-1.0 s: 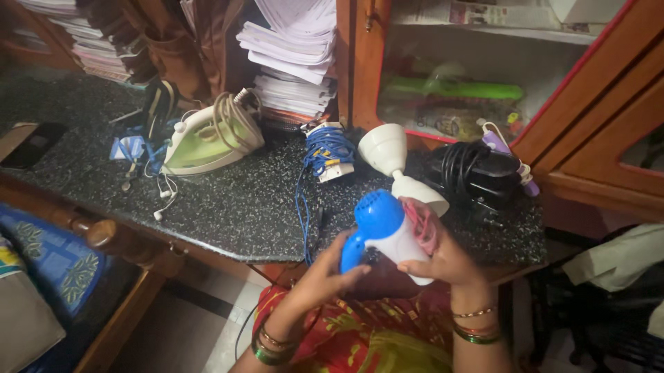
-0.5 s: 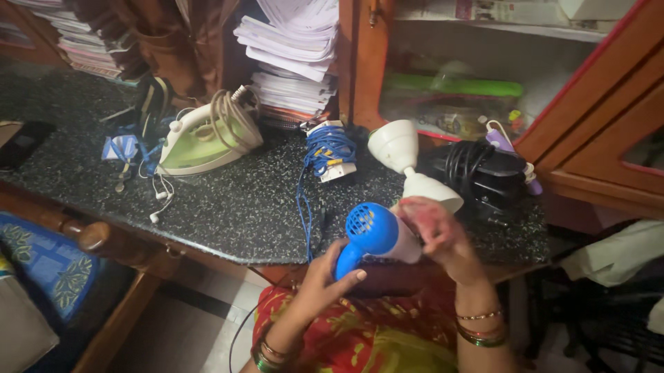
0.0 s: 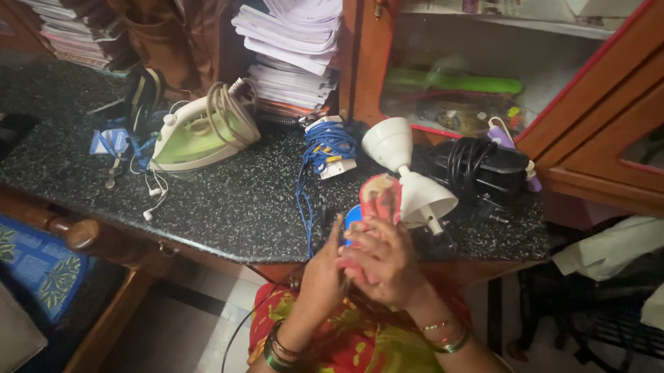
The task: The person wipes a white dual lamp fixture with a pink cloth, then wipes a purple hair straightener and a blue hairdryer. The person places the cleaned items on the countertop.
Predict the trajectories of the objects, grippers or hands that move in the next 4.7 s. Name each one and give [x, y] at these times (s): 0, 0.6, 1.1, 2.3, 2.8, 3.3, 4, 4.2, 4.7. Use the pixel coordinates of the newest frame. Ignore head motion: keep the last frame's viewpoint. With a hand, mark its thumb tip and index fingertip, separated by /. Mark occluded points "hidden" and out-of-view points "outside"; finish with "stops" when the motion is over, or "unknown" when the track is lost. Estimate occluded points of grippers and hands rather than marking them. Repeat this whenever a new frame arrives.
blue and white hair dryer: [356, 223] [359, 230] [374, 239] [347, 224] [371, 231] [354, 254] [298, 247] [284, 259] [289, 250]
pink cloth: [378, 212] [381, 217] [399, 225] [364, 258] hidden hidden [357, 274] [355, 272] [376, 238]
left hand: [355, 263]/[341, 221] [357, 266]/[341, 223] [370, 267]/[350, 222] [312, 237]/[348, 251] [347, 251]/[349, 228] [360, 275]/[322, 214] [321, 242]/[255, 218] [311, 251]/[294, 225] [324, 251]/[325, 244]
right hand: [352, 266]/[346, 246] [377, 233]/[370, 228] [405, 223]/[388, 210] [374, 241]/[363, 243] [360, 259]/[357, 246] [351, 267]/[364, 228] [344, 281]/[338, 243] [349, 270]/[339, 236] [384, 248]/[374, 224]

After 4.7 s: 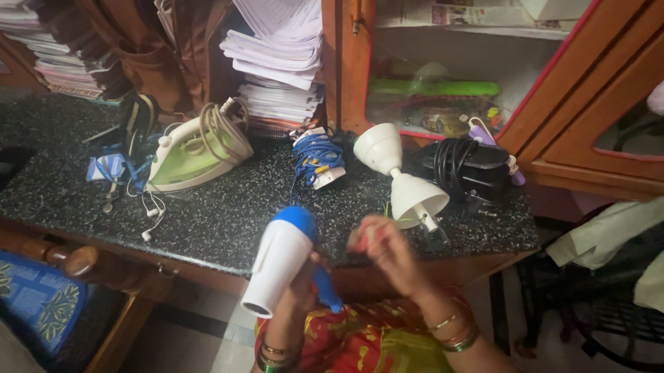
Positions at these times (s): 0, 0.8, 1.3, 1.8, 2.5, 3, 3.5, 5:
blue and white hair dryer: [284, 257] [345, 275] [354, 269] [328, 245] [357, 242] [341, 241] [341, 233] [234, 229]
pink cloth: [366, 238] [381, 264] [379, 259] [363, 266] [412, 217] [366, 212] [369, 265] [357, 303]
left hand: [318, 256]/[319, 249] [367, 259]/[375, 245] [350, 272]/[328, 227] [320, 250]/[281, 213] [341, 257]/[333, 229] [342, 262]/[324, 228] [315, 256]/[336, 229] [209, 269]/[240, 217]
right hand: [374, 247]/[364, 225] [383, 240]/[362, 228] [373, 237]/[358, 224] [350, 288]/[356, 223] [392, 231]/[412, 197] [363, 253]/[354, 230] [378, 238]/[384, 221] [351, 305]/[341, 302]

